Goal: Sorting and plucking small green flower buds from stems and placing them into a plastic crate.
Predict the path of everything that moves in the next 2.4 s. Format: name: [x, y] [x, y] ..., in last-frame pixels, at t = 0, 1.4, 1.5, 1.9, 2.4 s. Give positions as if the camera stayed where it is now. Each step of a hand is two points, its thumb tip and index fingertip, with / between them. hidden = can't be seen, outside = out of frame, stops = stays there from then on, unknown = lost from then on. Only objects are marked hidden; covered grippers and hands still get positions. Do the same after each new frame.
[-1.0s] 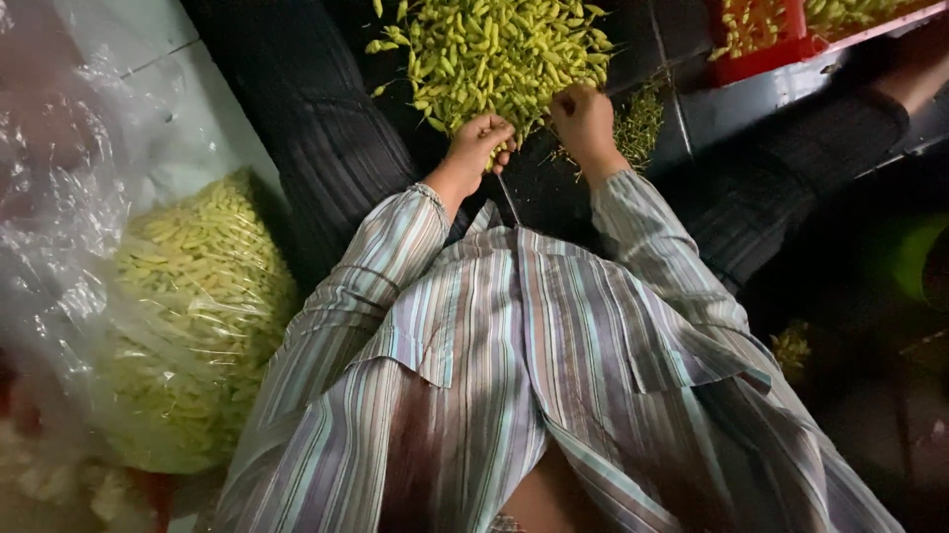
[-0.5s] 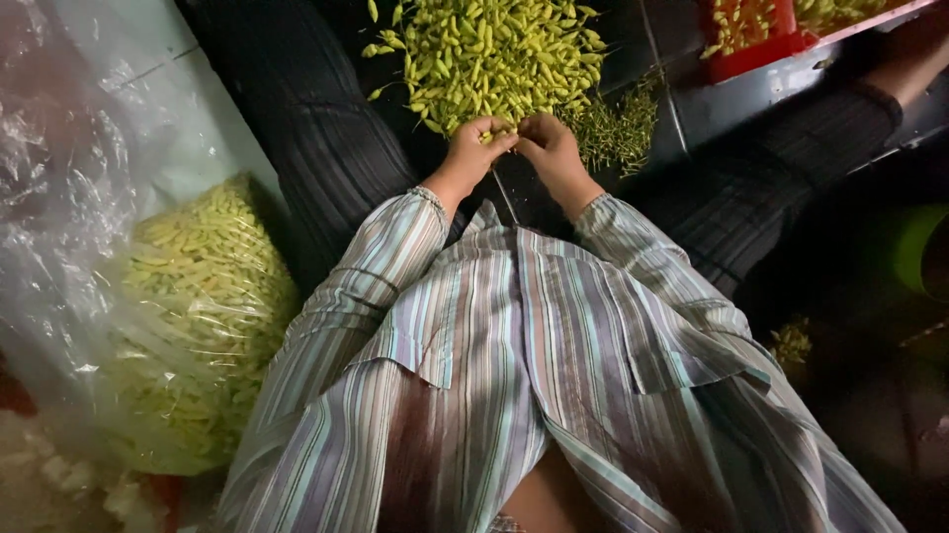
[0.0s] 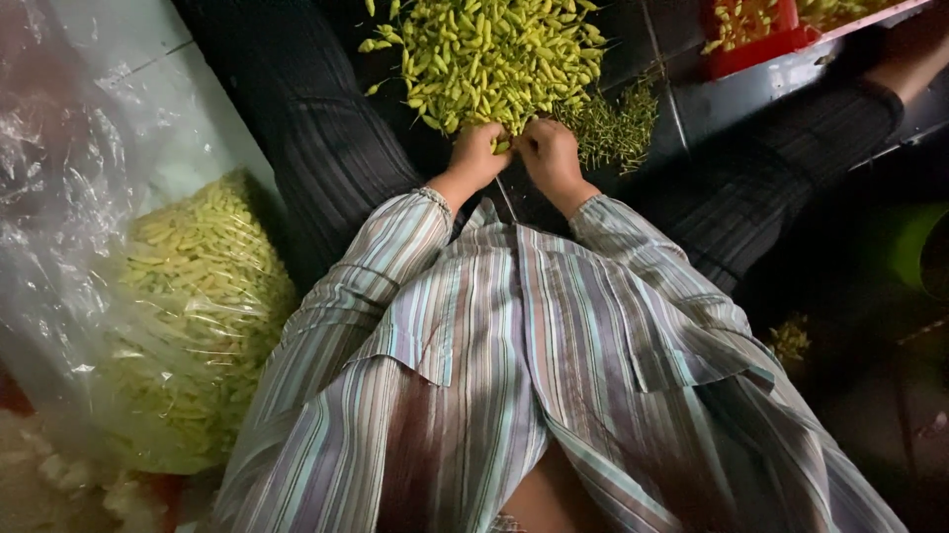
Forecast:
handful of small green buds: [500, 147] [493, 161] stops
right hand: [518, 132]/[523, 137] [522, 152]/[525, 142] [518, 160]/[521, 151] [520, 164]/[526, 158] [555, 114]/[556, 98]

